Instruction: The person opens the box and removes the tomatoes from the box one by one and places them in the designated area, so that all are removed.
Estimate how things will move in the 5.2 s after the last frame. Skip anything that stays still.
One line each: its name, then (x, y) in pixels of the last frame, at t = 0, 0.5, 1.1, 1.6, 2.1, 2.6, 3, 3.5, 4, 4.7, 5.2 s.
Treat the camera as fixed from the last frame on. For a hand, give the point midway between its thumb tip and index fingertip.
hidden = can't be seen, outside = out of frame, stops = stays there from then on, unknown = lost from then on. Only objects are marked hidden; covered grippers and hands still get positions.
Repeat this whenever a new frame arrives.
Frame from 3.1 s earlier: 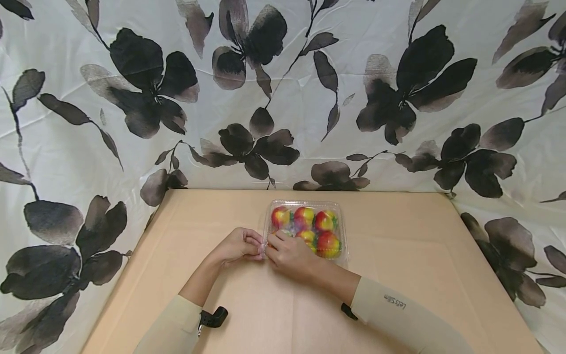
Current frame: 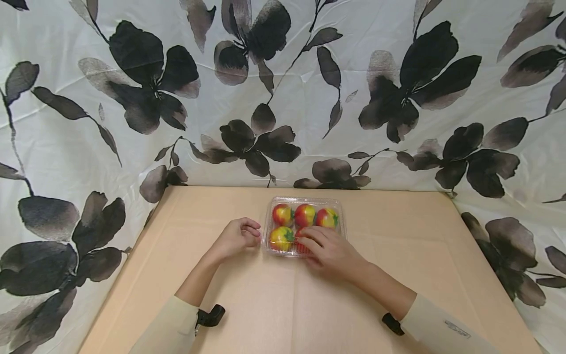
left hand: (255, 236) (260, 224) (286, 228) (309, 235) (329, 249) (339, 260) stops
right hand: (300, 251) (320, 244) (344, 236) (354, 240) (349, 256) (347, 263) (346, 264) (345, 263) (347, 261) (346, 264) (346, 266)

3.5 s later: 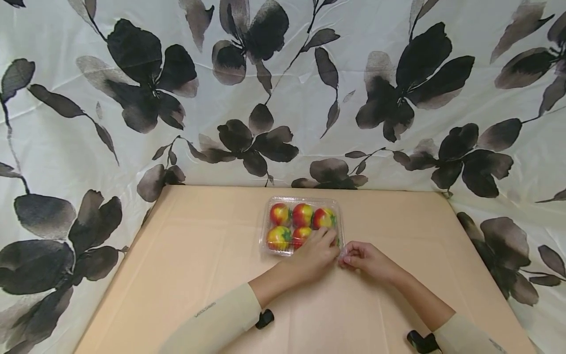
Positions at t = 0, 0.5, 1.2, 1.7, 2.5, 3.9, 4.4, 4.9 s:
left hand: (336, 256) (335, 255) (337, 256) (337, 256) (337, 253) (335, 248) (334, 235) (318, 216)

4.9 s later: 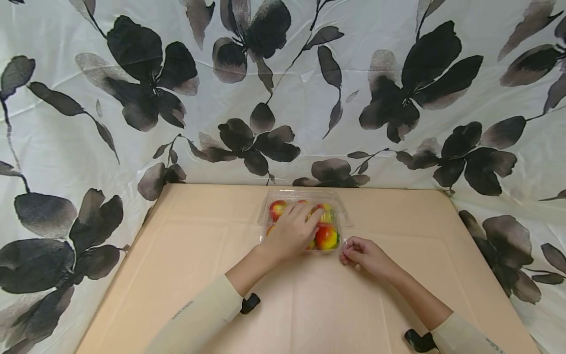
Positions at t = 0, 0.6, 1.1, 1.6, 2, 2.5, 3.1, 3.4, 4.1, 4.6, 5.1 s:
left hand: (319, 219) (286, 191) (267, 169) (263, 169) (263, 178) (259, 194) (259, 217) (260, 224) (260, 231) stops
right hand: (343, 255) (343, 251) (341, 254) (342, 256) (342, 255) (349, 245) (344, 232) (337, 233) (322, 244) (318, 246) (316, 246)

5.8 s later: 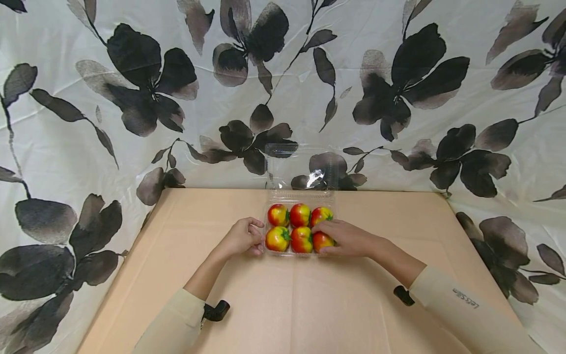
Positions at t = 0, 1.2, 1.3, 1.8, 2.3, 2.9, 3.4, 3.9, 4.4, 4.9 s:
red and yellow tomato: (324, 241) (327, 237) (329, 236) (341, 226) (350, 212) (358, 203) (364, 196) (359, 196) (355, 197) (353, 196)
right hand: (315, 245) (317, 244) (319, 241) (333, 228) (342, 215) (350, 205) (361, 195) (358, 195) (355, 195) (353, 195)

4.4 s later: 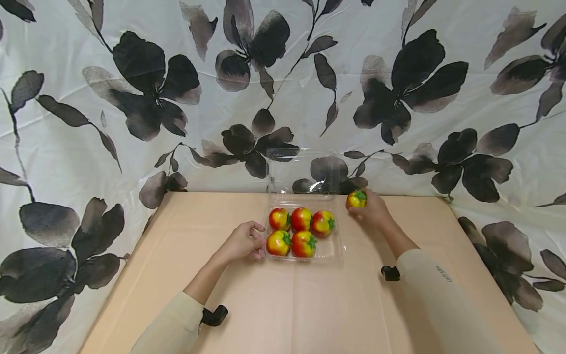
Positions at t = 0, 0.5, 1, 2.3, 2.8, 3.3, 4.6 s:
right hand: (356, 199) (355, 198) (356, 200) (360, 204) (360, 208) (349, 217) (317, 226)

